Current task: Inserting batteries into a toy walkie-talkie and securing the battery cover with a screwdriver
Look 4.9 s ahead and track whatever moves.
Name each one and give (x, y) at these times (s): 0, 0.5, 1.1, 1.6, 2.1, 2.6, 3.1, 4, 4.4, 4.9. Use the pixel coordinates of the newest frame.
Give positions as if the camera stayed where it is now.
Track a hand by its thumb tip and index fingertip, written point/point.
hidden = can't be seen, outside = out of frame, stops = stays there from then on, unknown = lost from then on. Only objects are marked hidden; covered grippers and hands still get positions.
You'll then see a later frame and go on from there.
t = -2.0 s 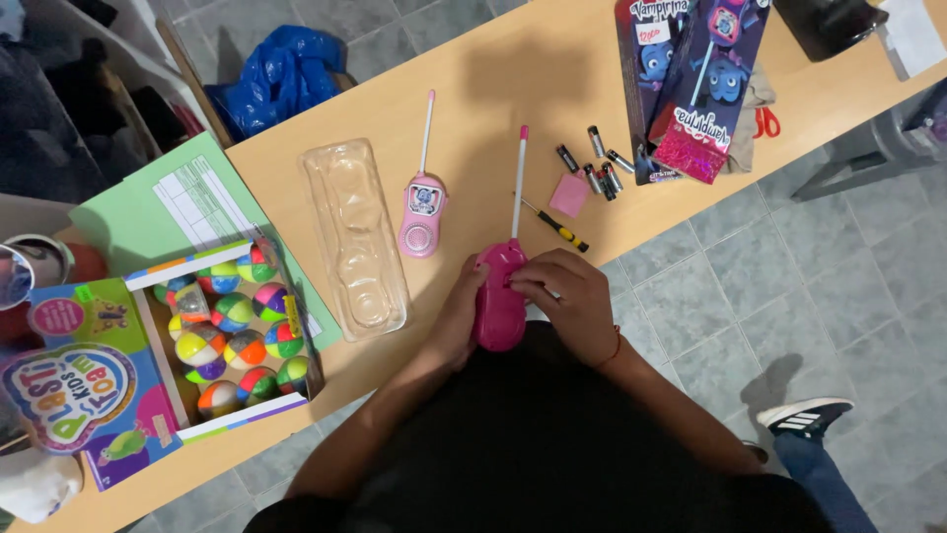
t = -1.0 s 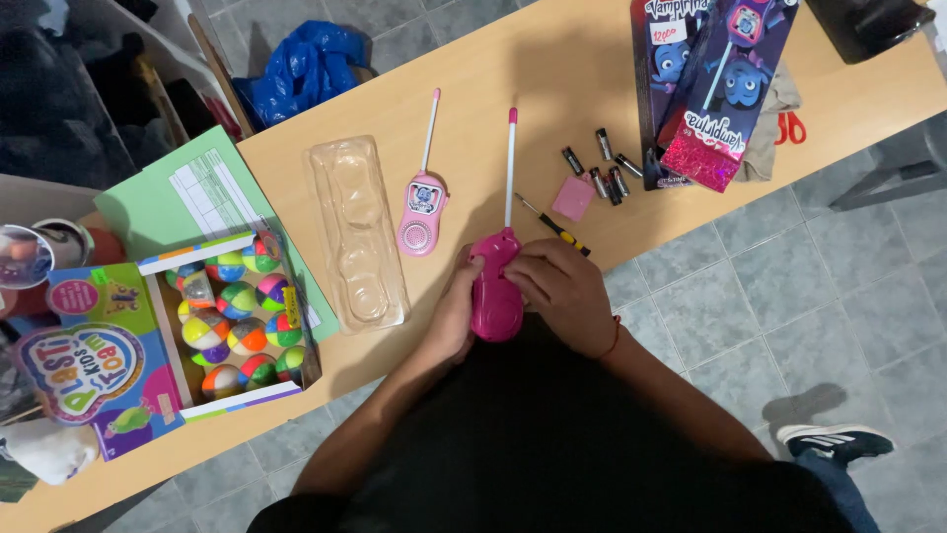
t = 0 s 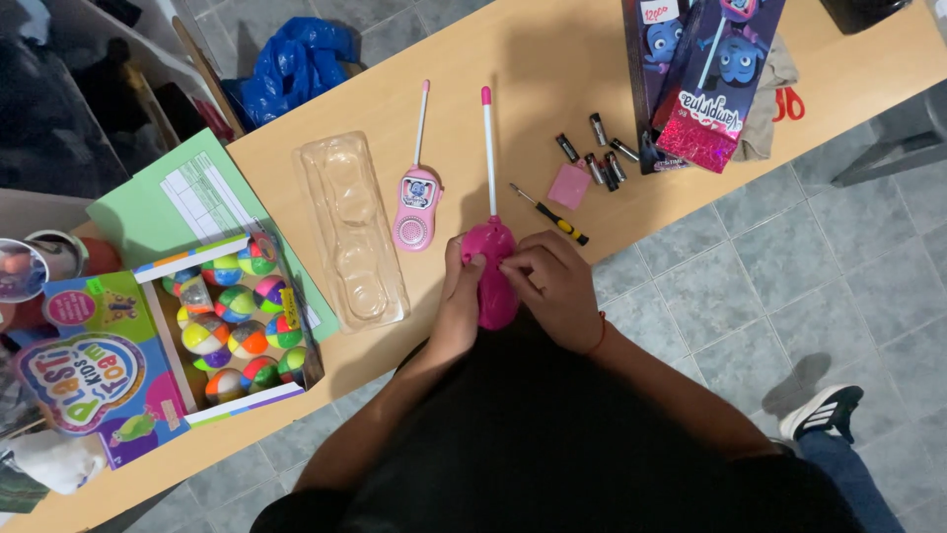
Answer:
dark pink toy walkie-talkie: (491, 272) (484, 253) (485, 255) (477, 271) (467, 275) (488, 281) (499, 293) (508, 297) stops
yellow and black screwdriver: (552, 216) (552, 216) (552, 216) (552, 216) (581, 211) (647, 295) (651, 291) (539, 295) (540, 295) (621, 269)
left hand: (485, 255)/(494, 238) (489, 271)/(471, 230) (492, 270)/(478, 225) (462, 245)/(474, 229) (464, 245)/(461, 228) (494, 262)/(484, 229) (501, 277)/(501, 240) (488, 274)/(487, 233) (486, 268)/(486, 228) (486, 262)/(503, 229)
right hand: (500, 257)/(508, 260) (506, 257)/(509, 264) (502, 258)/(506, 273) (558, 234)/(567, 220) (595, 234)/(593, 228) (707, 277)/(672, 273) (725, 280)/(686, 263) (517, 285)/(513, 277) (514, 282)/(509, 275) (605, 270)/(577, 259)

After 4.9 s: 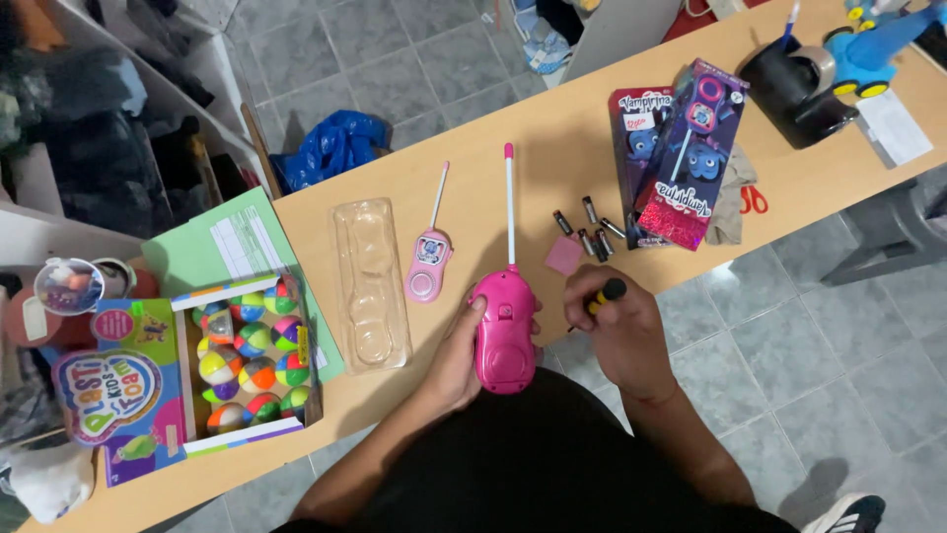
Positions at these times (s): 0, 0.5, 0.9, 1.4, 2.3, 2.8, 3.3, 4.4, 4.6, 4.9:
dark pink toy walkie-talkie: (503, 330) (518, 337) (528, 344) (526, 355) (477, 391) (470, 391) (474, 385) (528, 357) (543, 348) (561, 338)
yellow and black screwdriver: (598, 301) (549, 328) (563, 335) (592, 362) (534, 412) (505, 419) (511, 407) (610, 332) (633, 319) (670, 312)
left hand: (485, 300)/(503, 276) (500, 301)/(514, 280) (517, 305)/(531, 287) (513, 317)/(531, 300) (459, 353)/(490, 336) (455, 354)/(486, 338) (459, 349)/(485, 330) (513, 319)/(535, 305) (527, 312)/(546, 298) (544, 304)/(560, 289)
right hand: (584, 300)/(563, 295) (530, 322)/(524, 309) (540, 329)/(535, 322) (545, 353)/(552, 345) (669, 401)/(591, 413) (642, 409)/(565, 418) (643, 394)/(568, 407) (718, 316)/(644, 342) (732, 304)/(656, 332) (761, 301)/(680, 326)

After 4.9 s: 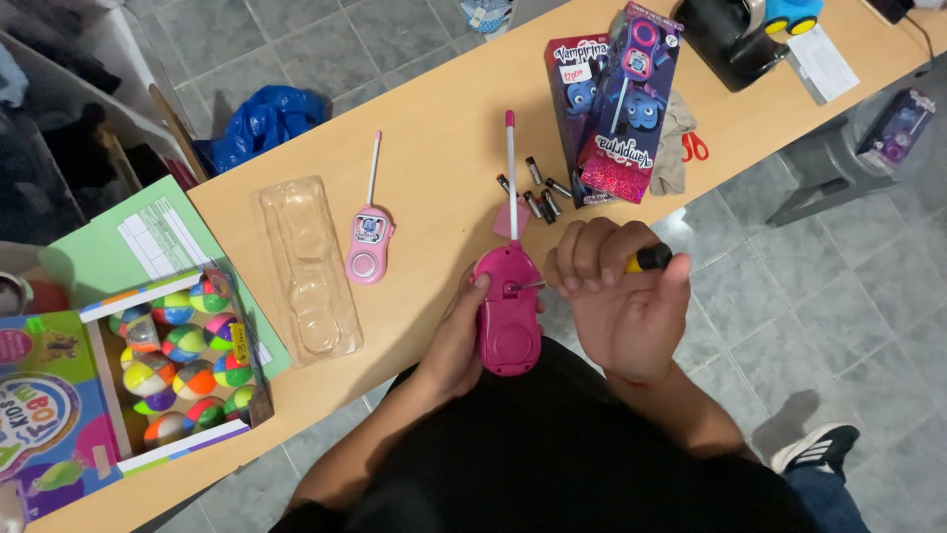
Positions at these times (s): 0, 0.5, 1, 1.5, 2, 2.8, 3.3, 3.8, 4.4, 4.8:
dark pink toy walkie-talkie: (507, 309) (520, 303) (525, 300) (525, 297) (508, 283) (461, 295) (462, 299) (473, 293) (472, 287) (473, 265)
yellow and black screwdriver: (592, 274) (624, 261) (635, 260) (643, 280) (626, 338) (542, 342) (537, 341) (541, 343) (525, 355) (519, 317)
left hand: (485, 277)/(504, 260) (499, 272)/(512, 250) (507, 268)/(516, 241) (507, 267)/(510, 239) (509, 296)/(494, 238) (479, 333)/(451, 255) (478, 336)/(457, 261) (486, 327)/(470, 254) (486, 319)/(470, 247) (486, 291)/(470, 228)
right hand: (686, 253)/(610, 287) (726, 242)/(643, 272) (732, 239)/(649, 271) (727, 296)/(640, 265) (657, 372)/(670, 355) (573, 355)/(559, 370) (538, 353)/(546, 348) (526, 352)/(535, 338) (525, 336)/(514, 360) (511, 325)/(510, 308)

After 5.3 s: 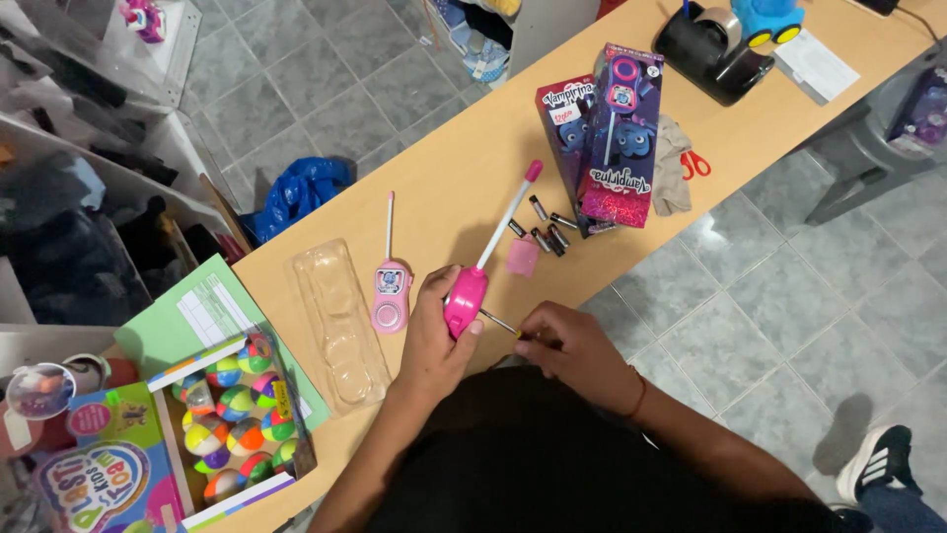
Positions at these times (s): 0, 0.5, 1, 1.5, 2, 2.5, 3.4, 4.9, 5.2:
dark pink toy walkie-talkie: (465, 301) (486, 298) (509, 292) (496, 297) (426, 306) (383, 363) (304, 332) (333, 283) (331, 285)
yellow and black screwdriver: (524, 336) (535, 333) (555, 322) (549, 339) (545, 343) (514, 350) (470, 365) (498, 368) (502, 332)
left hand: (476, 319)/(456, 272) (506, 320)/(483, 273) (533, 311)/(508, 264) (517, 317)/(499, 262) (435, 315)/(422, 273) (380, 362)/(364, 321) (303, 333)/(293, 316) (378, 321)/(369, 298) (445, 311)/(439, 286)
right hand: (516, 349)/(517, 333) (528, 340)/(526, 339) (545, 321)/(543, 322) (534, 316)/(542, 336) (520, 323)/(531, 344) (499, 328)/(499, 337) (459, 348)/(460, 352) (493, 363)/(487, 353) (501, 335)/(490, 312)

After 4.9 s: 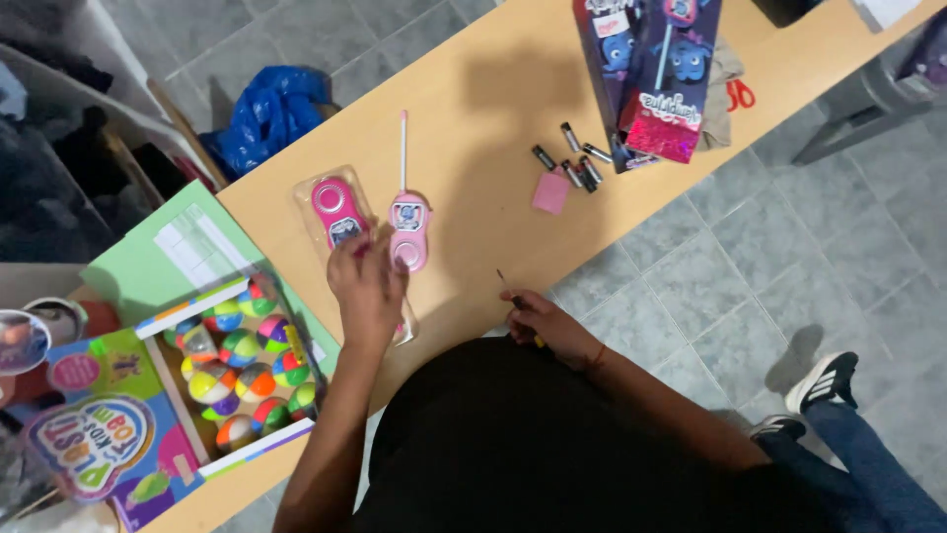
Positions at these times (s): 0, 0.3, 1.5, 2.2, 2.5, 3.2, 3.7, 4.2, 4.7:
light pink toy walkie-talkie: (408, 231) (408, 231) (475, 254) (468, 269) (467, 270) (465, 275) (471, 276) stops
yellow and black screwdriver: (521, 308) (532, 270) (551, 236) stops
light pink battery cover: (550, 192) (550, 192) (546, 231) (476, 293) (470, 293) (467, 299) (476, 299) (485, 292) (487, 294)
left hand: (398, 260)/(389, 235) (469, 250)/(464, 222) (459, 242)/(466, 215) (459, 256)/(463, 224) (456, 261)/(460, 227) (447, 264)/(446, 222) (452, 262)/(452, 223) (468, 257)/(460, 226) (468, 268)/(448, 223)
right hand: (516, 303)/(508, 293) (525, 275)/(513, 250) (536, 259)/(547, 205) (481, 328)/(457, 262) (479, 326)/(457, 270) (475, 303)/(462, 286) (486, 279)/(477, 255) (487, 290)/(480, 261) (510, 267)/(494, 245)

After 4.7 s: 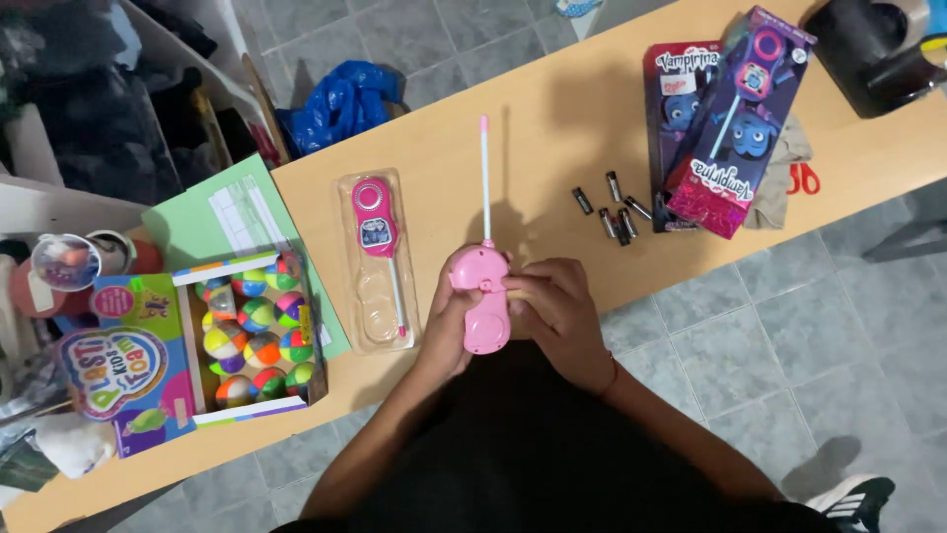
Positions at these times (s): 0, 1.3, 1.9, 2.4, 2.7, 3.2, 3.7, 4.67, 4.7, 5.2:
light pink toy walkie-talkie: (482, 296) (508, 298) (490, 300) (513, 305) (503, 312) (500, 310) (502, 305) (446, 291) (443, 291) (320, 333)
light pink battery cover: (487, 320) (509, 324) (488, 328) (517, 332) (506, 340) (504, 337) (504, 329) (455, 315) (451, 315) (335, 361)
left hand: (476, 289)/(469, 242) (492, 278)/(503, 238) (483, 284)/(489, 249) (508, 301)/(500, 242) (510, 312)/(505, 251) (508, 305)/(495, 261) (496, 286)/(498, 268) (456, 282)/(436, 242) (453, 282)/(433, 244) (321, 326)/(311, 298)
right hand: (514, 300)/(504, 275) (524, 288)/(523, 283) (491, 335)/(493, 296) (543, 316)/(549, 262) (516, 331)/(518, 285) (506, 324)/(513, 292) (508, 308)/(507, 286) (506, 325)/(492, 315) (513, 305)/(502, 295) (538, 246)/(528, 231)

